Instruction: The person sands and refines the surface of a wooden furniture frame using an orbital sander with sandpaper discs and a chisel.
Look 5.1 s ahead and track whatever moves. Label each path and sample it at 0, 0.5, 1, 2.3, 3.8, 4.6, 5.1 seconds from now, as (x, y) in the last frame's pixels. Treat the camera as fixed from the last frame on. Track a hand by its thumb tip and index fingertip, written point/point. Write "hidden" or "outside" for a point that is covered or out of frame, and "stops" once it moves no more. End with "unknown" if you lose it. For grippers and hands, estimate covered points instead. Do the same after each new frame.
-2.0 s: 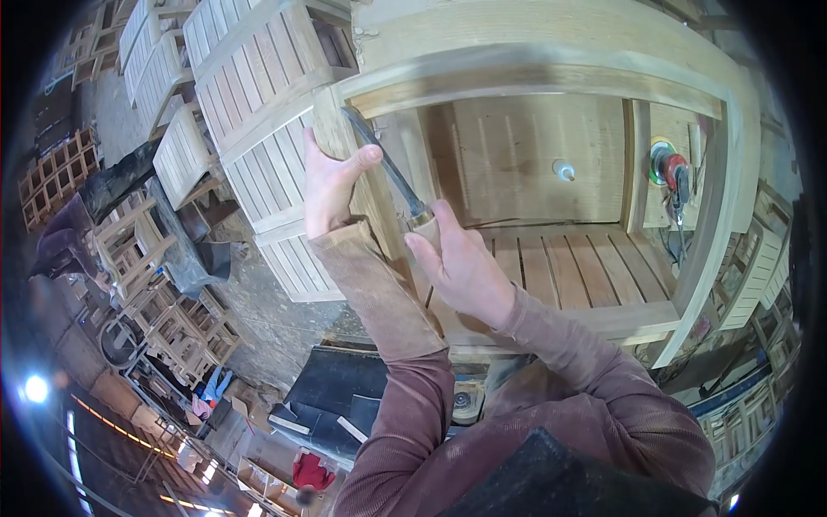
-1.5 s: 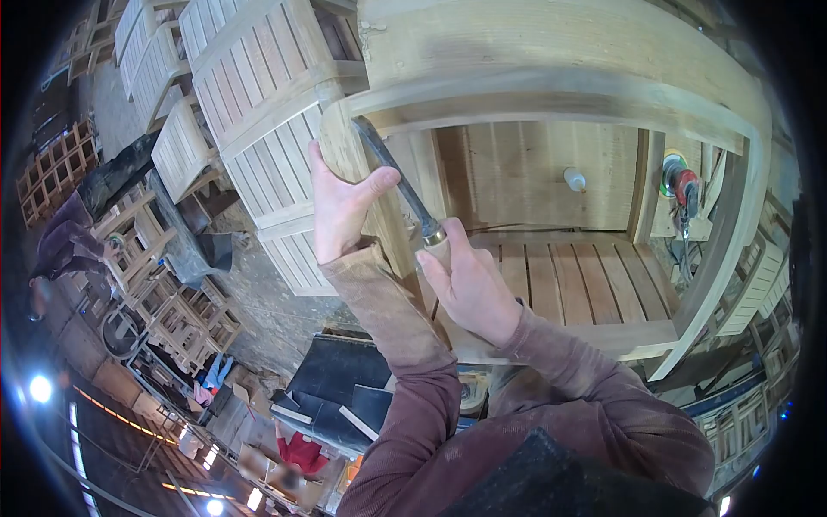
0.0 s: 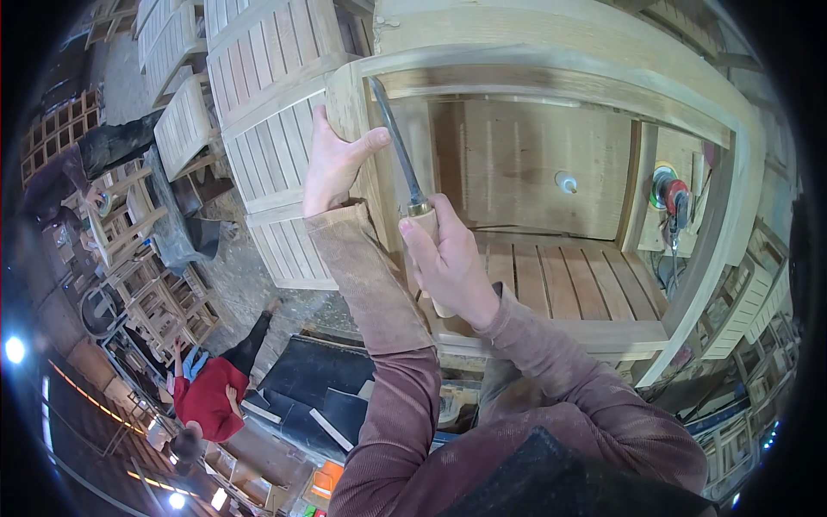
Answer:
wooden-handled chisel: (417, 202) (412, 196) (420, 190) (481, 184) (703, 215) (699, 203) (699, 203)
small white glue bottle: (566, 182) (566, 182) (566, 182) (566, 182) (612, 202) (706, 184) (699, 194)
left hand: (395, 132)/(347, 99) (399, 135)/(350, 95) (403, 134)/(349, 92) (371, 83)/(326, 75) (616, 216)/(625, 195) (709, 193)/(712, 181) (711, 203)/(708, 177)
right hand: (406, 227)/(417, 213) (411, 221)/(425, 203) (422, 211)/(437, 192) (462, 216)/(457, 194) (726, 259)/(740, 254) (597, 417)/(590, 417) (618, 408)/(612, 407)

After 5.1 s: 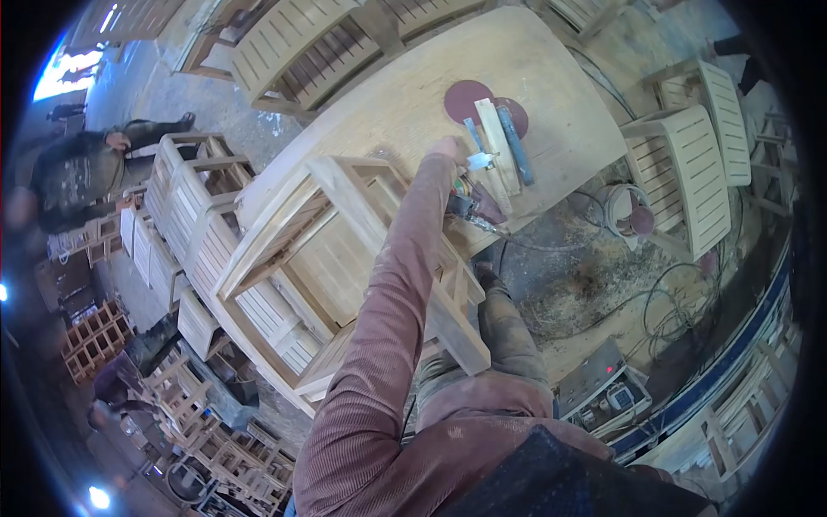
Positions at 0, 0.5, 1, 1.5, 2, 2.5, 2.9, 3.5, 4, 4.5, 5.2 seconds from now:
slatted wooden side table: (349, 278) (349, 278) (349, 278) (349, 278) (349, 278) (349, 278) (347, 262) (349, 268) (331, 294) (290, 316) (280, 321)
red orbital sander with yellow-green pad: (461, 200) (461, 200) (461, 200) (461, 200) (461, 200) (461, 200) (461, 200) (461, 200) (461, 200) (445, 193) (413, 210)
left hand: (465, 167)/(454, 149) (411, 237)/(406, 206) (322, 342)/(310, 325) (322, 360)/(305, 343) (343, 367)/(323, 347) (354, 373)/(336, 357) (279, 380)/(254, 390) (284, 371)/(282, 369) (255, 430)/(258, 382) (247, 434)/(246, 419) (255, 445)/(242, 433)
right hand: (556, 391)/(556, 392) (548, 381)/(552, 379) (520, 400)/(528, 395) (519, 417)/(527, 409) (517, 438)/(521, 424) (498, 391)/(506, 371) (422, 256)/(427, 243) (305, 311)/(317, 334) (197, 448)/(210, 409) (419, 223)/(426, 186) (398, 266)/(381, 232)

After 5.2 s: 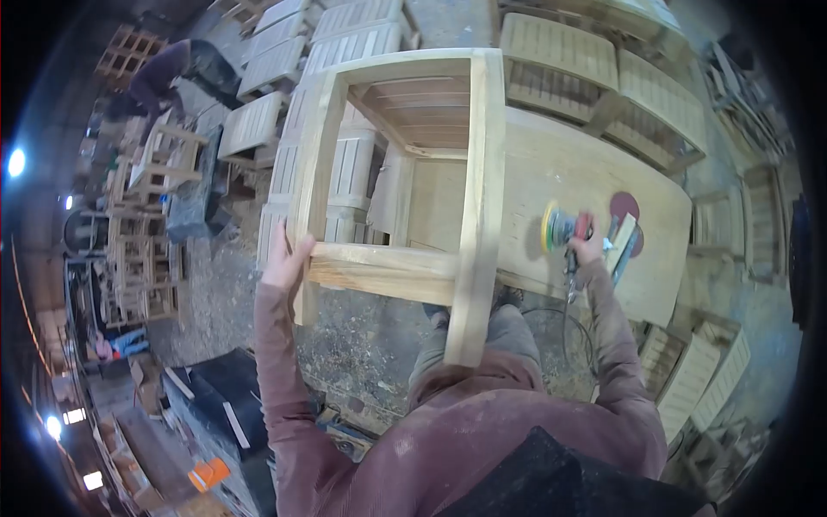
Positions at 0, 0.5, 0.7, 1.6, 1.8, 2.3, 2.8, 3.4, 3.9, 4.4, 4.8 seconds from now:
slatted wooden side table: (394, 187) (419, 183) (420, 184) (426, 189) (423, 189) (432, 188) (427, 198) (426, 196) (426, 175) (396, 205) (393, 212)
red orbital sander with yellow-green pad: (566, 226) (497, 126) (497, 133) (496, 170) (439, 224) (294, 183) (308, 104) (284, 205) (330, 225) (502, 203) (484, 181)
left hand: (311, 241)/(296, 219) (312, 297)/(291, 258) unknown
right hand: (572, 241)/(582, 215) (470, 118)/(470, 94) unknown

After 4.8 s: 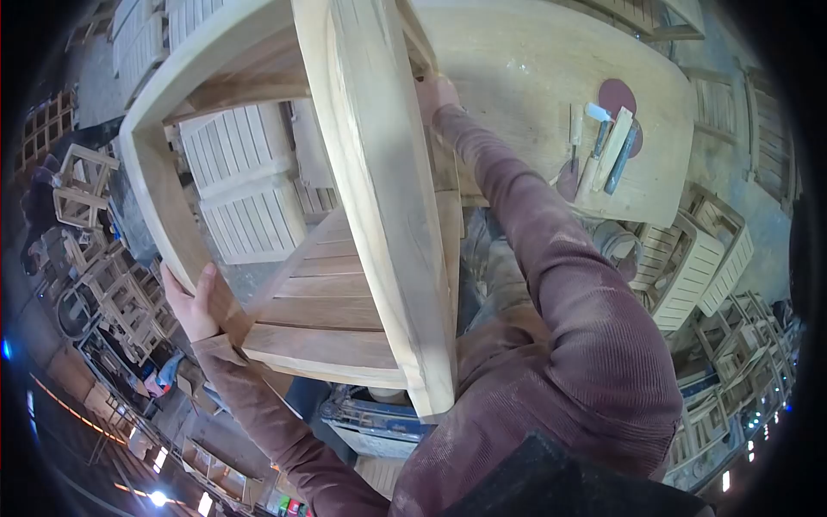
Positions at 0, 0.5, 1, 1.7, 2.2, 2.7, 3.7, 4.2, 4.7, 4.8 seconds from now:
slatted wooden side table: (317, 207) (313, 229) (327, 267) (315, 276) (307, 271) (294, 263) (270, 246) (276, 255) (293, 239) (296, 233)
red orbital sander with yellow-green pad: (425, 90) (433, 132) (440, 172) (439, 176) (420, 176) (425, 110) (308, 129) (328, 182) (323, 144) (342, 145)
right hand: (417, 104)/(411, 85) (437, 183)/(426, 178) (443, 187)/(430, 187) (443, 191)/(430, 191) (421, 188)/(407, 184) (425, 114)/(418, 93) (308, 131)/(298, 121) (322, 196)/(315, 196) (325, 147)/(313, 140) (346, 143)/(336, 135)

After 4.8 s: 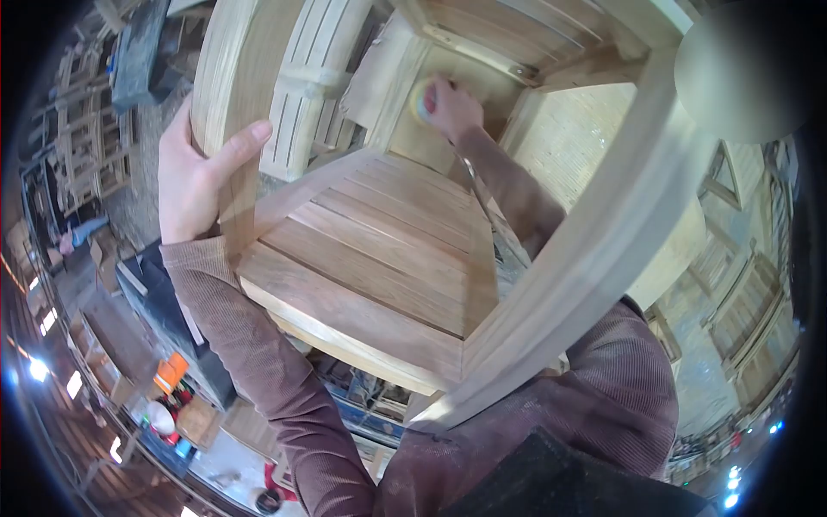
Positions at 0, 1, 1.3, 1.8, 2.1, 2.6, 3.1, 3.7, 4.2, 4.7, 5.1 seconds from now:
slatted wooden side table: (420, 174) (392, 197) (391, 209) (383, 240) (368, 249) (388, 230) (542, 313) (438, 149) (285, 101) (408, 44) (496, 105)
red orbital sander with yellow-green pad: (433, 101) (532, 213) (482, 275) (398, 289) (333, 244) (431, 300) (587, 220) (590, 213) (586, 214) (586, 214) (586, 202)
left hand: (264, 125)/(240, 87) (259, 138)/(229, 94) (259, 178)/(210, 102) (236, 181)/(176, 129) (238, 196)/(189, 130) (242, 202)/(201, 127) (602, 349)/(632, 245) (104, 169)/(158, 34) (86, 36)/(114, 26) unknown
right hand: (439, 102)/(434, 89) (515, 199)/(525, 179) (471, 268)/(489, 252) (398, 279)/(407, 266) (336, 228)/(339, 212) (442, 295)/(457, 274) (574, 220)/(601, 207) (567, 215)/(593, 195) (552, 124)/(518, 104) (672, 291)/(673, 245) (575, 268)/(584, 261)

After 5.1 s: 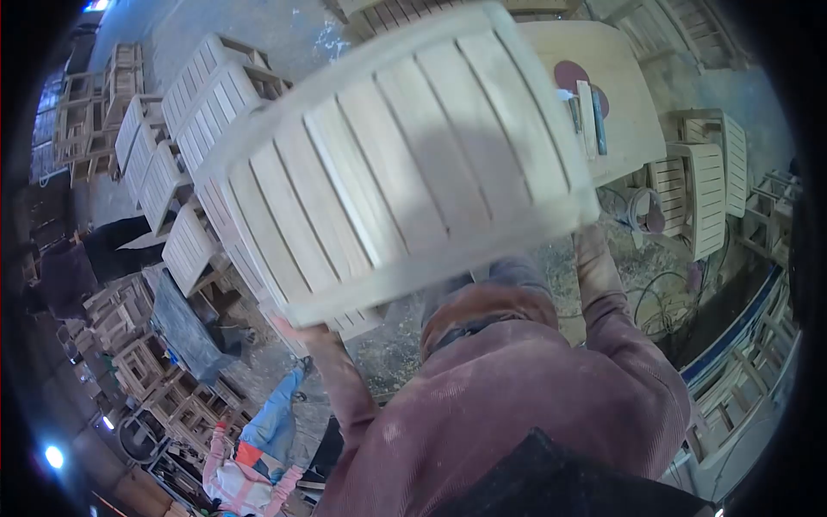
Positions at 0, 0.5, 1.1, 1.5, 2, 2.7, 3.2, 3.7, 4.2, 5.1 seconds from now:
slatted wooden side table: (401, 174) (388, 187) (402, 162) (389, 176) (404, 177) (403, 166) (388, 160) (401, 162) (400, 165) (353, 205)
red orbital sander with yellow-green pad: (513, 143) (522, 133) (622, 149) (546, 205) (575, 221) (605, 205) (561, 216) outside (460, 103) (211, 182)
left hand: (270, 321)/(280, 290) (278, 328)/(280, 301) (282, 271)/(258, 272) (265, 265)/(272, 263) (268, 266)/(266, 262) (264, 266)/(271, 266) (259, 268)/(264, 264) (265, 267)/(269, 272) (267, 269)/(271, 269) (266, 282)/(263, 278)
right hand: (561, 180)/(564, 169) (523, 143)/(514, 123) (623, 156)/(630, 121) (551, 220)/(553, 184) (577, 202)/(590, 169) (601, 197)/(625, 158) (571, 233)/(581, 189) outside (463, 95)/(451, 62) (182, 210)/(176, 180)

